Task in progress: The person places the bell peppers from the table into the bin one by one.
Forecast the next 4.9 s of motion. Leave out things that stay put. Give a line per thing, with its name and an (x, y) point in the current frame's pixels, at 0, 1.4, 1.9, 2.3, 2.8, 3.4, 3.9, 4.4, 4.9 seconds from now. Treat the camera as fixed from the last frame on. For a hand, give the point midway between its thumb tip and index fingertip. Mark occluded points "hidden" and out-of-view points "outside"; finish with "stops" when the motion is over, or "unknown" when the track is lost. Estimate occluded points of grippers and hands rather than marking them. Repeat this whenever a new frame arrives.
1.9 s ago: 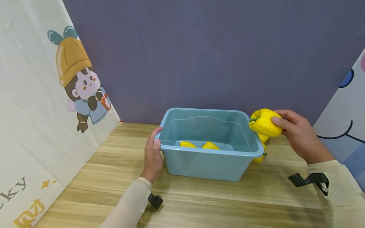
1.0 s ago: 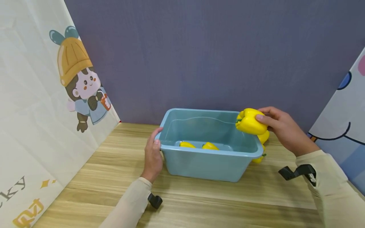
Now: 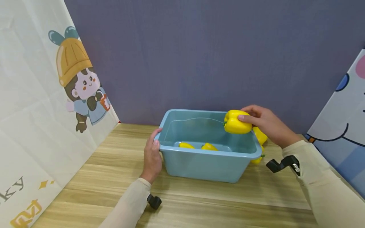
yellow bell pepper: (238, 122) (226, 122) (224, 123) (220, 124) (215, 125) (210, 126) (209, 124) (213, 148) (213, 148)
right hand: (242, 115) (228, 116) (225, 116) (221, 117) (216, 119) (212, 121) (210, 119) (211, 117) (218, 117)

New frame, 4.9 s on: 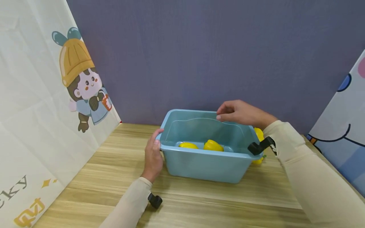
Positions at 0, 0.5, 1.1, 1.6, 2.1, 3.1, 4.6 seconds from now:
right hand: (219, 117) (231, 115) (251, 116) (263, 125) (268, 136) (273, 143) (274, 155)

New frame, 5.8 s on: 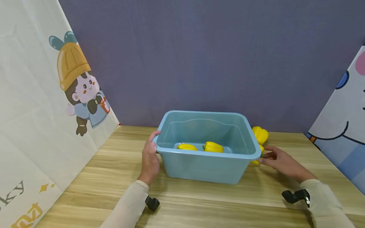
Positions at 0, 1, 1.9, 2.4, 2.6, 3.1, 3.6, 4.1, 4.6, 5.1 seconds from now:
yellow bell pepper: (258, 158) (259, 154) (261, 154) (258, 155) (258, 155) (259, 154) (259, 154) (260, 154) (261, 154) (262, 151)
right hand: (265, 154) (258, 156) (260, 156) (258, 158) (259, 158) (261, 157) (263, 156) (264, 156) (265, 155) (266, 153)

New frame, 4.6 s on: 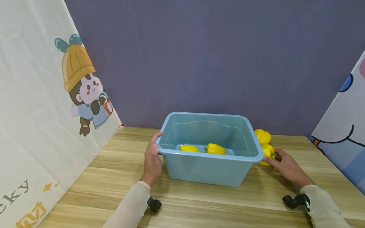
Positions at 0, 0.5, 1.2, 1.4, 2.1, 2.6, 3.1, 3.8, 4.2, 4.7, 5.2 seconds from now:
yellow bell pepper: (267, 154) (268, 151) (270, 150) (270, 149) (270, 149) (270, 148) (270, 148) (271, 145) (271, 145) (272, 142) (274, 140)
right hand: (270, 155) (272, 153) (274, 151) (274, 150) (275, 149) (274, 149) (275, 148) (277, 146) (278, 145) (279, 143) (281, 142)

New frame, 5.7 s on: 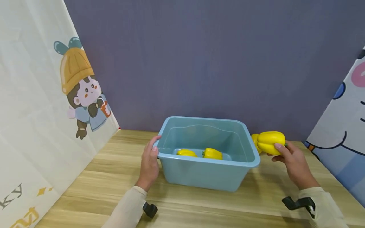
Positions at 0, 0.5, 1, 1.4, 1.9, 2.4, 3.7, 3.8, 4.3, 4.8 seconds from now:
yellow bell pepper: (271, 142) (270, 140) (268, 138) (266, 135) (264, 132) (256, 132) (247, 127) (245, 127) (237, 127) (230, 129)
right hand: (278, 145) (277, 142) (276, 139) (274, 136) (272, 133) (264, 132) (255, 125) (254, 125) (245, 125) (235, 128)

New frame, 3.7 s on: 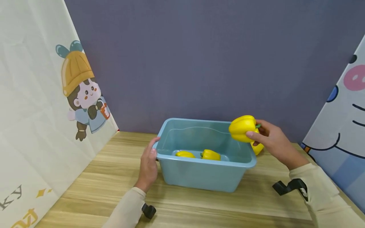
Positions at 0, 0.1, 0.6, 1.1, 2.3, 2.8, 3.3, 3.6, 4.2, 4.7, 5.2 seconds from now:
yellow bell pepper: (244, 129) (242, 128) (235, 129) (227, 131) (211, 132) (207, 135) (204, 132) (203, 133) (197, 136) (195, 137) (191, 143)
right hand: (252, 127) (251, 127) (242, 127) (232, 130) (214, 132) (209, 135) (206, 132) (205, 133) (199, 138) (196, 138) (195, 129)

